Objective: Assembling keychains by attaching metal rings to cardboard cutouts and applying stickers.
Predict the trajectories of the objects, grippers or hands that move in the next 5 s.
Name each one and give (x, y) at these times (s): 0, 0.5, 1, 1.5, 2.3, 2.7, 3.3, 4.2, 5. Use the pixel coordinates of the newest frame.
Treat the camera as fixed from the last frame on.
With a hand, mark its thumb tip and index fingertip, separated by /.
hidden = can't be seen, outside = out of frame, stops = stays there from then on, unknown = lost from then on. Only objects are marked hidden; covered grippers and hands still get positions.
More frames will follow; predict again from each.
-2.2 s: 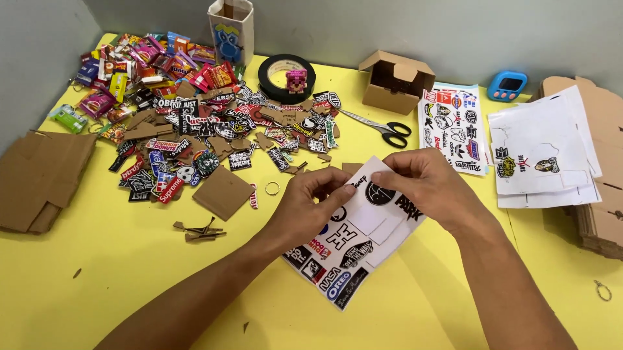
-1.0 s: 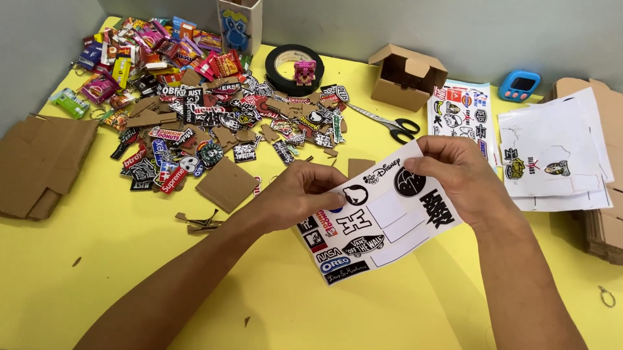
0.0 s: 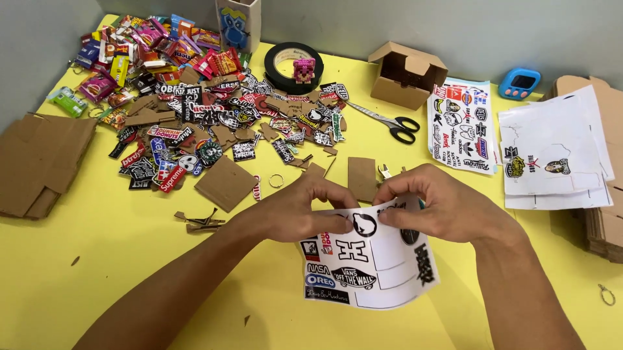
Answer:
white logo sticker sheet with Oreo and Disney logos: (370, 255) (369, 261) (369, 259) (364, 256) (357, 187) (361, 170) (360, 176) (358, 174) (361, 166)
round black-and-white sticker: (364, 226) (366, 234) (365, 231) (362, 229) (355, 173) (358, 173) (354, 176) stops
left hand: (349, 224)/(354, 227) (362, 233)/(360, 235) (361, 230)/(361, 231) (364, 231)/(364, 222) (351, 175)/(348, 171) (354, 177)/(354, 174) (348, 168)/(351, 179) (349, 170)/(352, 179) (343, 170)/(339, 184)
right hand: (378, 217)/(372, 221) (378, 229)/(373, 235) (374, 225)/(368, 230) (376, 225)/(367, 225) (357, 167)/(365, 170) (363, 166)/(370, 174) (357, 166)/(365, 171) (362, 165)/(366, 178) (355, 165)/(363, 171)

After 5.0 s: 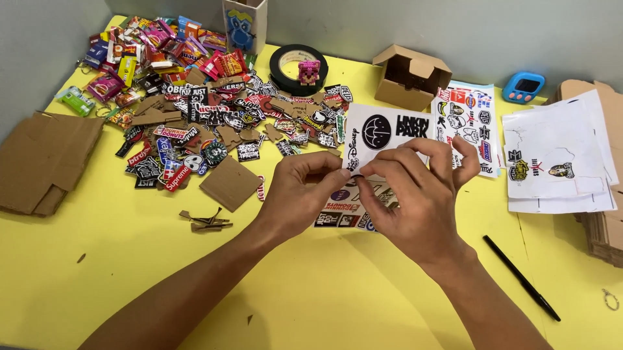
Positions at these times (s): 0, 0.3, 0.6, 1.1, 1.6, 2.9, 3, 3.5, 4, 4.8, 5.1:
white logo sticker sheet with Oreo and Disney logos: (366, 167) (363, 170) (361, 175) (346, 200) (361, 198) (357, 220) (352, 224) (354, 209) (401, 192) (491, 192) (491, 192)
round black-and-white sticker: (355, 177) hidden hidden hidden (364, 180) (367, 189) (369, 194) (396, 177) (419, 113) (429, 117) (364, 152)
small rectangular cardboard piece: (362, 174) (362, 174) (362, 174) (362, 174) (362, 174) (362, 174) (362, 174) hidden hidden (337, 183) (332, 166)
left hand: (348, 171)/(344, 185) (351, 175)/(348, 189) (352, 171)/(349, 188) (348, 166)/(342, 187) (365, 205)/(331, 204) (356, 185)/(354, 209) (361, 190)/(365, 207) (349, 174)/(350, 188) (394, 156)/(405, 155) (329, 188)/(327, 163) (333, 165)/(334, 143)
right hand: (360, 166)/(369, 173) (366, 174)/(369, 183) (363, 179)/(365, 189) (358, 187)/(360, 201) (370, 178)/(386, 157) (372, 195)/(372, 161) (373, 195)/(375, 160) (405, 177)/(408, 141) (425, 159)/(459, 82) (437, 126)/(448, 75) (378, 160)/(376, 116)

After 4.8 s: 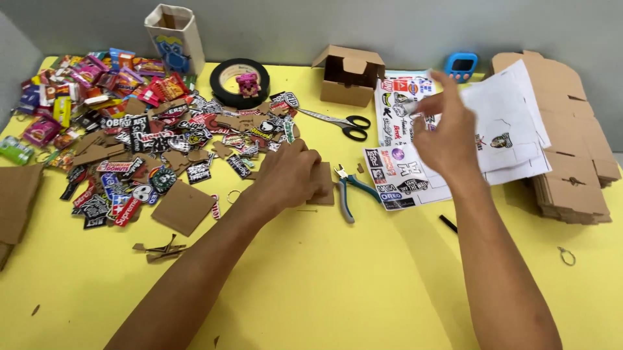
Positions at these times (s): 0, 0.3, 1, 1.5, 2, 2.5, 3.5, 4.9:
round black-and-white sticker: (413, 116) (350, 151) (345, 175) (342, 175) (342, 175) (340, 177) (341, 173) (277, 128)
small rectangular cardboard piece: (322, 183) (315, 165) (336, 186) (339, 189) (339, 189) (337, 191) (339, 190) (294, 118)
left hand: (318, 188)/(315, 163) (320, 165)/(321, 143) (334, 185)/(334, 157) (336, 184)/(336, 157) (335, 182)/(338, 168) (336, 179)/(337, 173) (334, 177)/(337, 171) (284, 136)/(274, 121)
right hand: (421, 124)/(429, 74) (363, 159)/(360, 115) (352, 181)/(357, 137) (351, 180)/(359, 136) (352, 181)/(359, 137) (351, 184)/(356, 139) (341, 182)/(347, 160) (368, 207)/(394, 178)

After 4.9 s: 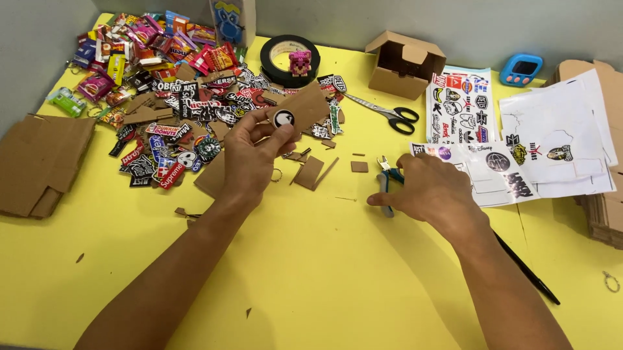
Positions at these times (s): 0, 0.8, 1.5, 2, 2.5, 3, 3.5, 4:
round black-and-white sticker: (283, 120) (331, 164) (321, 160) (314, 152) (311, 147) (329, 162) stops
small rectangular cardboard piece: (300, 109) (347, 160) (338, 159) (332, 145) (330, 135) (349, 156) stops
black-handled scissors: (387, 114) (383, 116) (387, 116) (405, 158) (360, 208) (356, 213) stops
left hand: (290, 127)/(280, 112) (333, 174)/(333, 147) (325, 165)/(329, 149) (319, 158)/(316, 142) (315, 152)/(317, 149) (333, 166)/(328, 175) stops
right hand: (376, 199)/(403, 170) (403, 137)/(399, 114) (394, 138)/(394, 120) (383, 185)/(389, 170) (345, 219)/(348, 208) (345, 230)/(344, 217) stops

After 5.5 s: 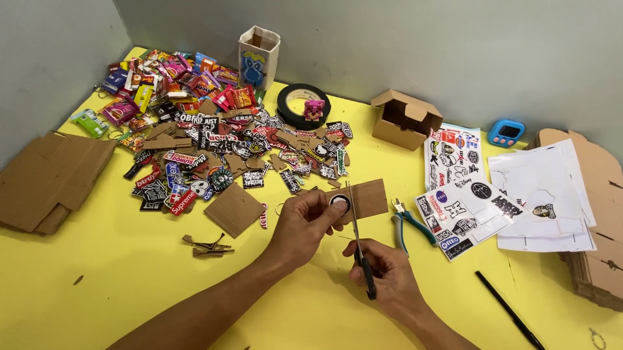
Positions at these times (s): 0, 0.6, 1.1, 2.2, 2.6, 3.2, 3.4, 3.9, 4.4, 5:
small rectangular cardboard piece: (356, 201) (358, 206) (357, 207) (344, 201) (337, 196) (340, 198) stops
black-handled scissors: (358, 247) (359, 245) (359, 245) (370, 237) (370, 237) (365, 243) stops
left hand: (344, 205)/(339, 219) (346, 209)/(338, 226) (344, 208)/(334, 227) (343, 209)/(339, 191) (341, 205)/(339, 200) (345, 207)/(340, 217) (347, 209)/(339, 217) (349, 210)/(341, 220) (348, 209)/(345, 217) (349, 209)/(348, 214)
right hand: (346, 266)/(347, 258) (346, 261)/(346, 256) (351, 264)/(348, 255) (363, 257)/(351, 240) (359, 257)/(350, 242) (361, 268)/(348, 252) (358, 268)/(347, 252) (354, 267)/(347, 254) (349, 263)/(350, 258) (350, 264)/(352, 259)

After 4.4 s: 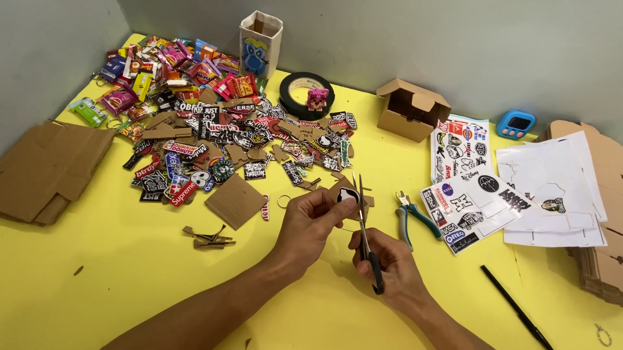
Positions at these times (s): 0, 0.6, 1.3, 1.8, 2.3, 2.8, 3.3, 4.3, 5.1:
left hand: (352, 202)/(349, 211) (353, 203)/(352, 208) (352, 204)/(347, 213) (355, 206)/(352, 216) (352, 206)/(337, 220) (353, 210)/(347, 221) (353, 211)/(335, 224) stops

